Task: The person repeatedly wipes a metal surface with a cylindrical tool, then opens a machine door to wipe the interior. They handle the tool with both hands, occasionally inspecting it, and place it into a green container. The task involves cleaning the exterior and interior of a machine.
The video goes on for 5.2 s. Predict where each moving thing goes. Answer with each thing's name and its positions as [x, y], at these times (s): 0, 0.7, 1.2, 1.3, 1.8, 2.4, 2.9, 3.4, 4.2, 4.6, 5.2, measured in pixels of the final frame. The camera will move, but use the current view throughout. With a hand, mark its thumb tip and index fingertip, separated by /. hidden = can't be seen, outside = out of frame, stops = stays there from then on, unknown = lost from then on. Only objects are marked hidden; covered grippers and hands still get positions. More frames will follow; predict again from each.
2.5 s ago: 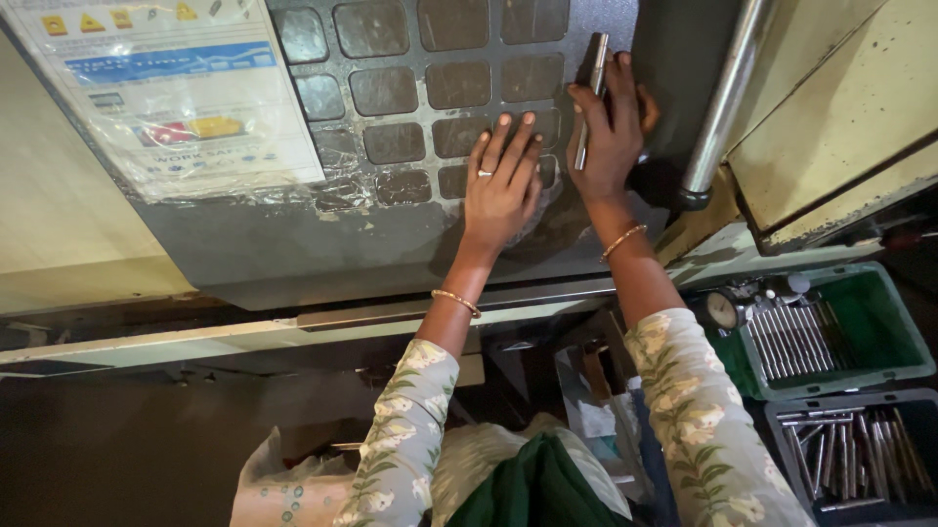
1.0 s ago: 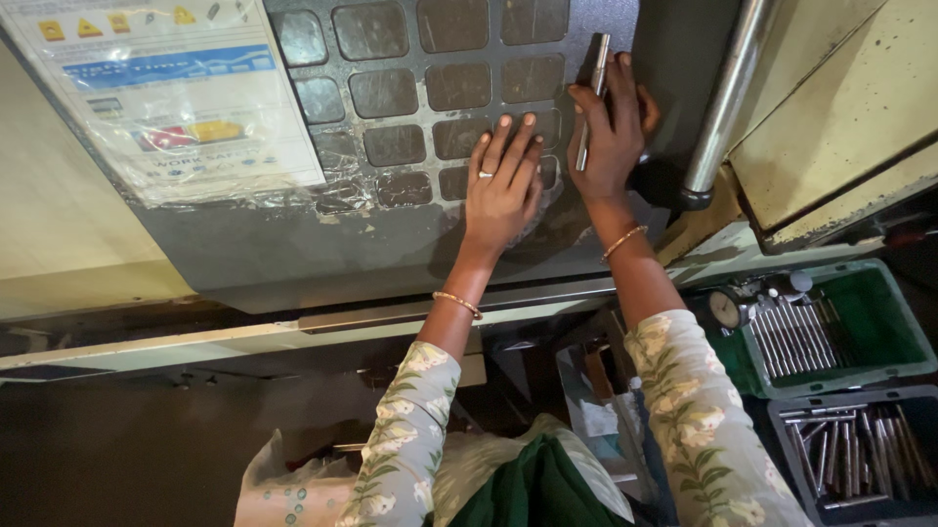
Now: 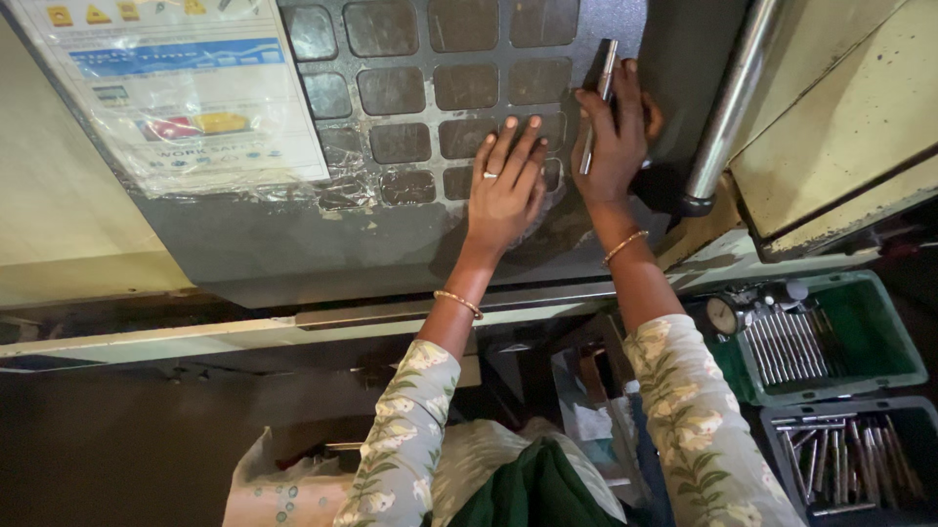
right hand: [581, 106]/[577, 93] [588, 106]/[581, 96] [587, 107]/[581, 94] [588, 107]/[580, 95] [590, 107]/[580, 96] [589, 106]/[583, 93] [590, 106]/[582, 94] [589, 108]/[583, 97] [590, 116]/[586, 103] [589, 125]/[581, 105] [589, 124]/[580, 105]

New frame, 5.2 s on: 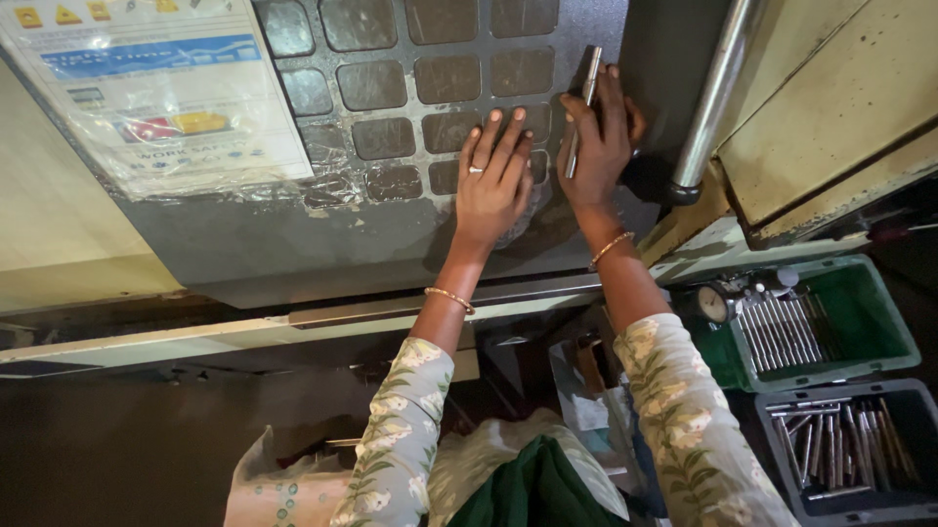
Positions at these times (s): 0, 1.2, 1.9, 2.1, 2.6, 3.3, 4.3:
left hand: [523, 162]/[526, 134] [522, 166]/[524, 136] [522, 164]/[524, 135] [522, 164]/[524, 135] [525, 162]/[523, 126] [526, 159]/[515, 117] [526, 157]/[515, 116]

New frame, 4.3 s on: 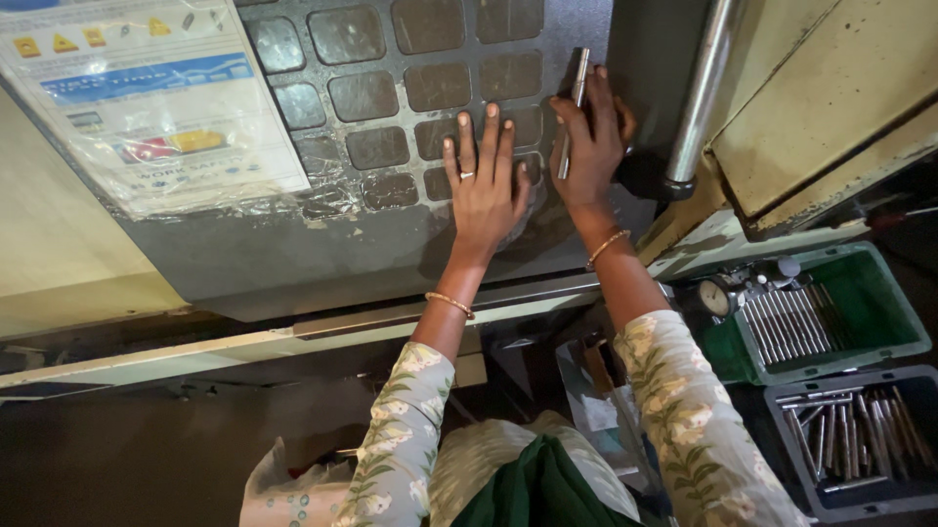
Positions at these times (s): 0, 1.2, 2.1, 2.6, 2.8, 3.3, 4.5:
gray sliding machine door with grid window: [377, 148] [377, 148] [365, 154] [348, 146] [275, 154] [19, 192] outside
shiny steel rod: [573, 114] [572, 113] [557, 163] [557, 316] [558, 367] [527, 409] [398, 251]
left hand: [519, 163]/[507, 123] [518, 166]/[505, 127] [669, 65]/[682, 55] [641, 69]/[686, 111] [573, 84]/[621, 122] [375, 153]/[395, 158] [206, 197]/[187, 215]
right hand: [566, 115]/[555, 100] [564, 119]/[557, 101] [549, 180]/[547, 160] [547, 295]/[551, 275] [547, 363]/[554, 347] [519, 406]/[511, 399] [397, 229]/[392, 205]

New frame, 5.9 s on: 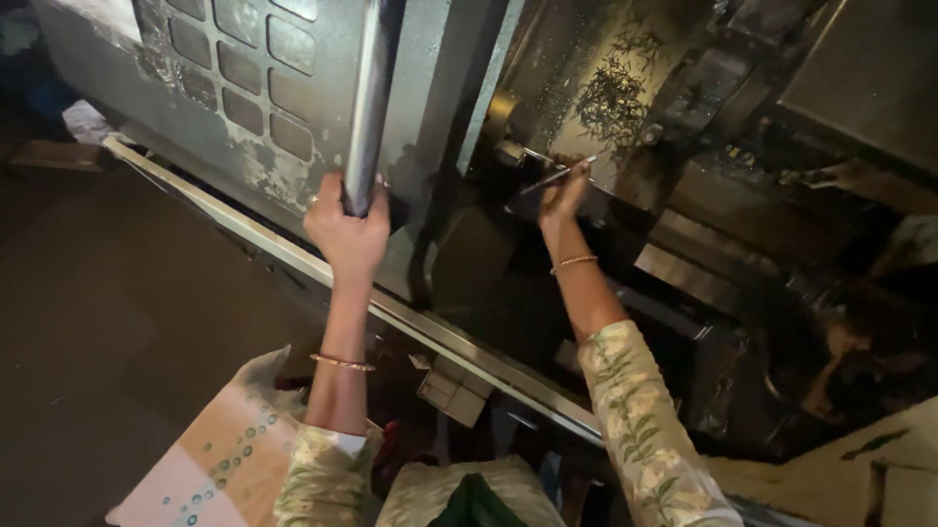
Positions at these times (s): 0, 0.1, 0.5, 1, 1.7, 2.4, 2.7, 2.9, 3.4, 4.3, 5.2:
gray sliding machine door with grid window: [191, 41] [192, 40] [205, 49] [211, 47] [218, 26] [201, 45] [178, 54] [157, 38] [128, 33] [462, 107] [489, 207]
shiny steel rod: [542, 158] [542, 156] [538, 157] [540, 156] [551, 136] [546, 155] [537, 163] [523, 155] [507, 154] hidden hidden
shiny steel rod: [561, 173] [556, 171] [546, 158] [554, 177] [544, 170] [563, 180] [563, 169] [561, 161] [488, 338] outside outside
left hand: [376, 178]/[354, 184] [376, 178]/[353, 185] [374, 182]/[355, 184] [376, 177]/[355, 180] [378, 174]/[358, 184] [372, 180]/[353, 188] [371, 191]/[348, 198] [366, 192]/[342, 197] [359, 181]/[335, 190] [431, 192]/[394, 172] [885, 440]/[837, 394]
right hand: [585, 158]/[576, 154] [569, 155]/[561, 158] [548, 151]/[535, 151] [521, 184]/[552, 166] [513, 200]/[555, 161] [539, 180]/[563, 164] [545, 159]/[552, 161] [547, 154]/[552, 153] [522, 346]/[504, 330] outside outside

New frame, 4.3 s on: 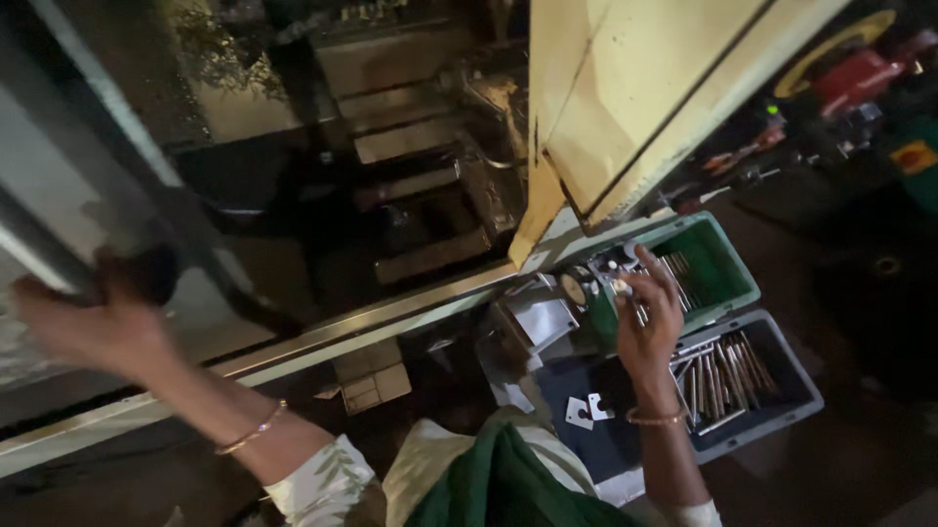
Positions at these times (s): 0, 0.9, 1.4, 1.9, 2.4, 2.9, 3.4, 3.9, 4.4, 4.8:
gray sliding machine door with grid window: [29, 161] [163, 222] [151, 211] [161, 206] [174, 208] [178, 208] [230, 230] [253, 242] [256, 246] [255, 254]
shiny steel rod: [630, 297] [623, 226] [623, 227] [629, 241] [606, 322] [550, 320] [535, 301] [544, 298] [547, 297] [549, 292]
left hand: [99, 256]/[23, 267] [527, 141]/[491, 139] [529, 132]/[496, 131] [530, 129]/[495, 127] [532, 131]/[501, 130] [528, 128]/[496, 123] [532, 128]/[507, 122] [546, 126]/[521, 118] [548, 124]/[514, 101] [552, 127]/[520, 104]
right hand: [621, 292]/[625, 278] [615, 222]/[625, 208] [615, 226]/[623, 210] [619, 240]/[624, 225] [619, 307]/[609, 303] [547, 327]/[548, 319] [534, 306]/[533, 300] stops

